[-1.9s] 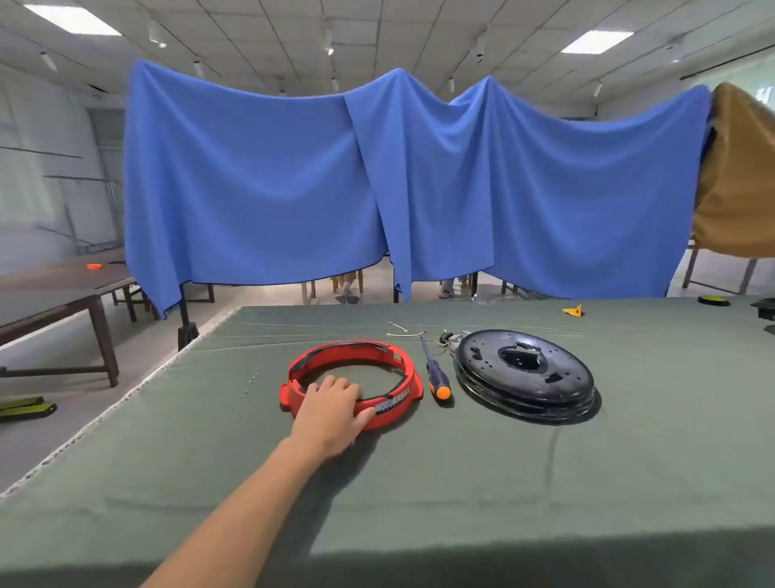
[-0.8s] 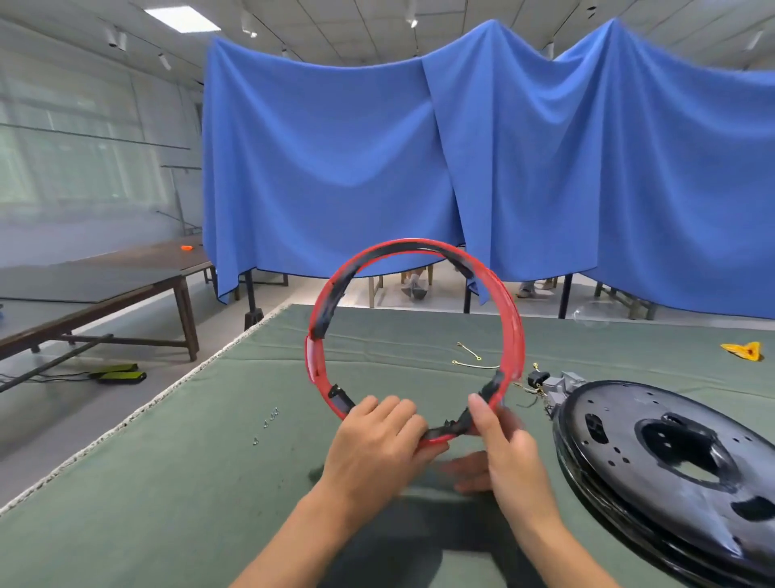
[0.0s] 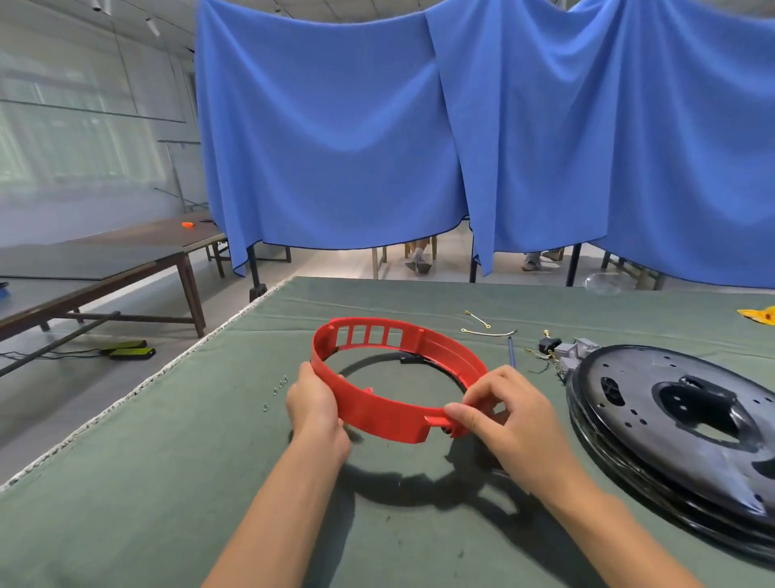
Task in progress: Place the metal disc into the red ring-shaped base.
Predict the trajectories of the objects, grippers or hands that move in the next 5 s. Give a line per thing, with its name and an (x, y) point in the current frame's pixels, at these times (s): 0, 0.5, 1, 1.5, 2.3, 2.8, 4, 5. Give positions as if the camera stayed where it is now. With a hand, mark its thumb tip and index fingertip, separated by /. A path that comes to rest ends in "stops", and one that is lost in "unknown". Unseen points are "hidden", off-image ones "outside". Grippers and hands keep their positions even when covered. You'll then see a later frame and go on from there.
red ring-shaped base: (397, 379) (402, 388) (400, 393) (404, 394) (413, 392) (396, 413) (379, 348) (393, 345)
perforated metal disc: (695, 427) (695, 427) (712, 428) (614, 317) (509, 260) (446, 354) (534, 304) (541, 299)
left hand: (312, 366)/(329, 368) (447, 388)/(446, 403) (471, 414)/(471, 412) (473, 395)/(480, 392) (364, 376)/(368, 354) (323, 394)/(327, 408) (292, 353)/(298, 343) (304, 354)/(307, 329)
right hand: (447, 407)/(461, 412) (475, 410)/(472, 411) (592, 447)/(661, 400) (529, 416)/(584, 339) (524, 250)/(521, 251) (532, 320)/(519, 331) (574, 359)/(584, 348) (584, 356)/(588, 351)

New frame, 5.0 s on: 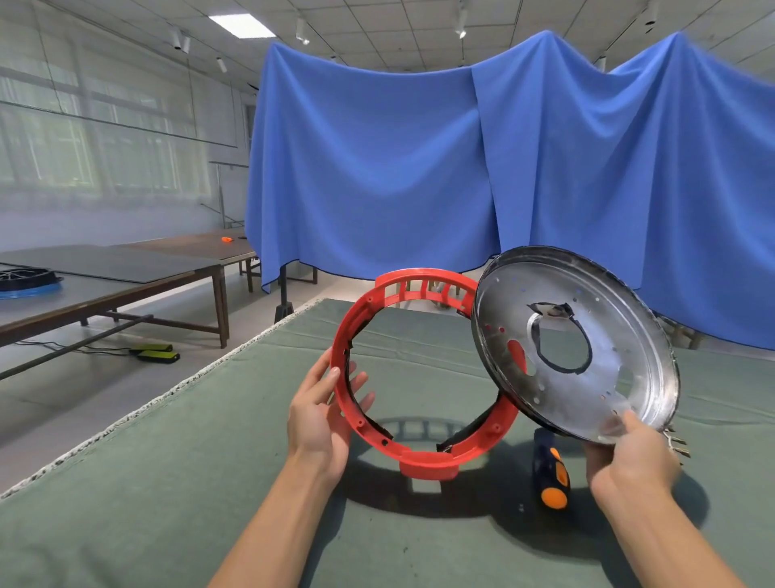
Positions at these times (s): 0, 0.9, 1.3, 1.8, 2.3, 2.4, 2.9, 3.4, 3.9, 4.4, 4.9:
red ring-shaped base: (424, 373) (438, 402) (452, 413) (450, 454) stops
perforated metal disc: (572, 344) (509, 361) (507, 359) (499, 355) (462, 334) (462, 330) (449, 342) (438, 362) (454, 395) (454, 412) (446, 413)
left hand: (336, 373)/(341, 349) (355, 379)/(356, 365) (367, 388)/(371, 376) (388, 371)/(393, 370) (370, 366)/(357, 334) (368, 363)/(354, 329) (351, 355)/(336, 329) (333, 351)/(324, 334) (351, 363)/(359, 349) (366, 396)/(379, 371) (367, 420)/(369, 378)
right hand: (614, 407)/(619, 402) (598, 391)/(596, 384) (594, 385)/(590, 381) (586, 382)/(579, 380) (580, 365)/(537, 368) (576, 367)/(537, 372) (561, 381)/(525, 406) (531, 389)/(545, 443) (550, 398)/(549, 393) (545, 409)/(545, 417) (520, 414)/(551, 422)

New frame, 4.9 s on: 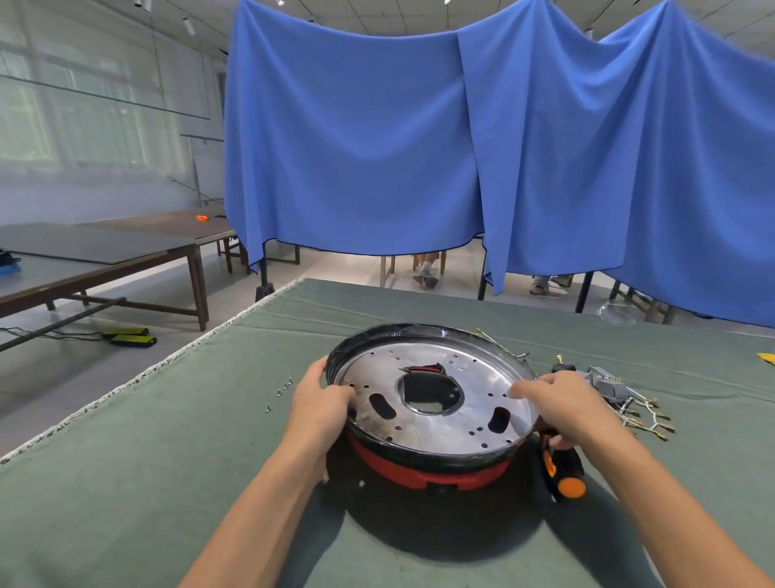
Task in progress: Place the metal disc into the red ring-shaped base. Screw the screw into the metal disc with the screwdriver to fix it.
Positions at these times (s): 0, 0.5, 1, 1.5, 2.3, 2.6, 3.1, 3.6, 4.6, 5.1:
red ring-shaped base: (429, 449) (433, 434) (444, 345) (440, 341) (444, 342) (444, 341) (442, 337) (440, 341) stops
perforated metal disc: (432, 395) (434, 395) (448, 367) (448, 367) (465, 380) (471, 377) (463, 372) (452, 366) (447, 364) (444, 366)
left hand: (350, 405)/(352, 360) (361, 356)/(353, 367) (361, 328)/(371, 312) (357, 313)/(361, 298) (373, 330)/(371, 292) (392, 338)/(376, 278) (371, 322)/(375, 285) (349, 314)/(368, 290) (341, 314)/(364, 303) (339, 317)/(362, 302)
right hand: (509, 395)/(541, 403) (492, 381)/(512, 388) (537, 327)/(543, 358) (545, 316)/(539, 354) (554, 344)/(544, 361) (561, 338)/(550, 360) (554, 317)/(555, 355) (544, 306)/(540, 344) (540, 302)/(532, 328) (537, 301)/(528, 318)

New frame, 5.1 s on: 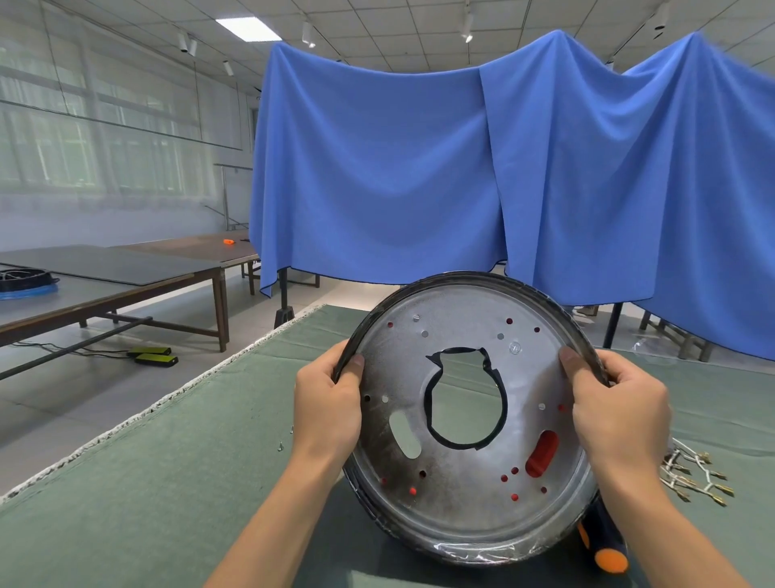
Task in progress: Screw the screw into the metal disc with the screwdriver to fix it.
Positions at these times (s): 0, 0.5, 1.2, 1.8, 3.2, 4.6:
red ring-shaped base: (466, 400) (470, 399) (475, 401) (473, 403) (475, 403) (473, 414)
left hand: (357, 353)/(382, 340) (358, 355)/(385, 339) (365, 357)/(398, 352) (362, 358)/(390, 354) (364, 361)/(397, 354) (360, 376)/(381, 379)
right hand: (571, 344)/(561, 362) (575, 338)/(574, 381) (575, 333)/(570, 366) (567, 334)/(573, 368) (561, 334)/(573, 371) (546, 347)/(560, 388)

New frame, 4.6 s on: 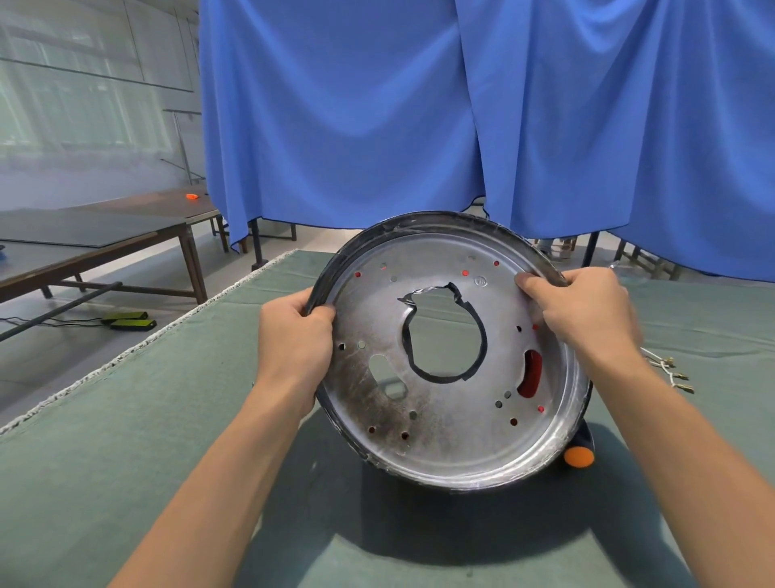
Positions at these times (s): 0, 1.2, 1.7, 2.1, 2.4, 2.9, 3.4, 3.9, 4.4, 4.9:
red ring-shaped base: (446, 337) (446, 338) (443, 334) (436, 333) (430, 334) (436, 339) (434, 335) (436, 339) (435, 340) (433, 333)
left hand: (327, 309)/(349, 309) (328, 297)/(353, 298) (348, 304)/(358, 277) (342, 308)/(346, 292) (339, 315)/(341, 302) (344, 322)/(343, 294) (341, 317)/(341, 301) (344, 315)/(345, 300) stops
right hand: (519, 264)/(533, 304) (489, 289)/(514, 304) (491, 285)/(510, 294) (489, 280)/(506, 283) (496, 276)/(508, 286) (503, 285)/(512, 286) (498, 277)/(516, 289) (503, 285)/(512, 287) (507, 292)/(512, 293) (501, 275)/(510, 287)

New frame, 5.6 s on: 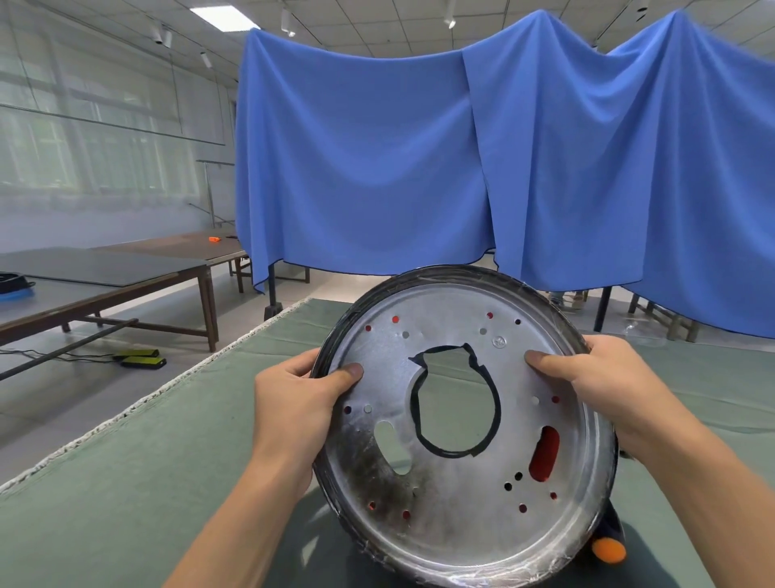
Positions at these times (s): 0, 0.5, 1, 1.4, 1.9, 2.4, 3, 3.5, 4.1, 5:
red ring-shaped base: (455, 406) (449, 406) (459, 420) (473, 475) (465, 520) (463, 576) outside outside outside outside
perforated metal disc: (461, 419) (457, 420) (467, 433) (476, 469) (468, 492) (472, 527) (513, 541) (600, 516) (572, 539) (562, 561)
left hand: (363, 369)/(366, 348) (357, 366)/(356, 355) (362, 380)/(359, 362) (361, 417)/(372, 413) (346, 442)/(361, 439) (332, 450)/(330, 480) (350, 432)/(371, 472) (373, 451)/(390, 476) (389, 484)/(393, 498) (380, 486)/(400, 511)
right hand: (520, 356)/(526, 362) (518, 360)/(522, 362) (522, 366)/(528, 369) (512, 399)/(545, 403) (488, 390)/(490, 370) (389, 444)/(433, 495) (379, 517)/(433, 518) (456, 502)/(514, 507) (426, 526)/(491, 523) (412, 529)/(485, 561)

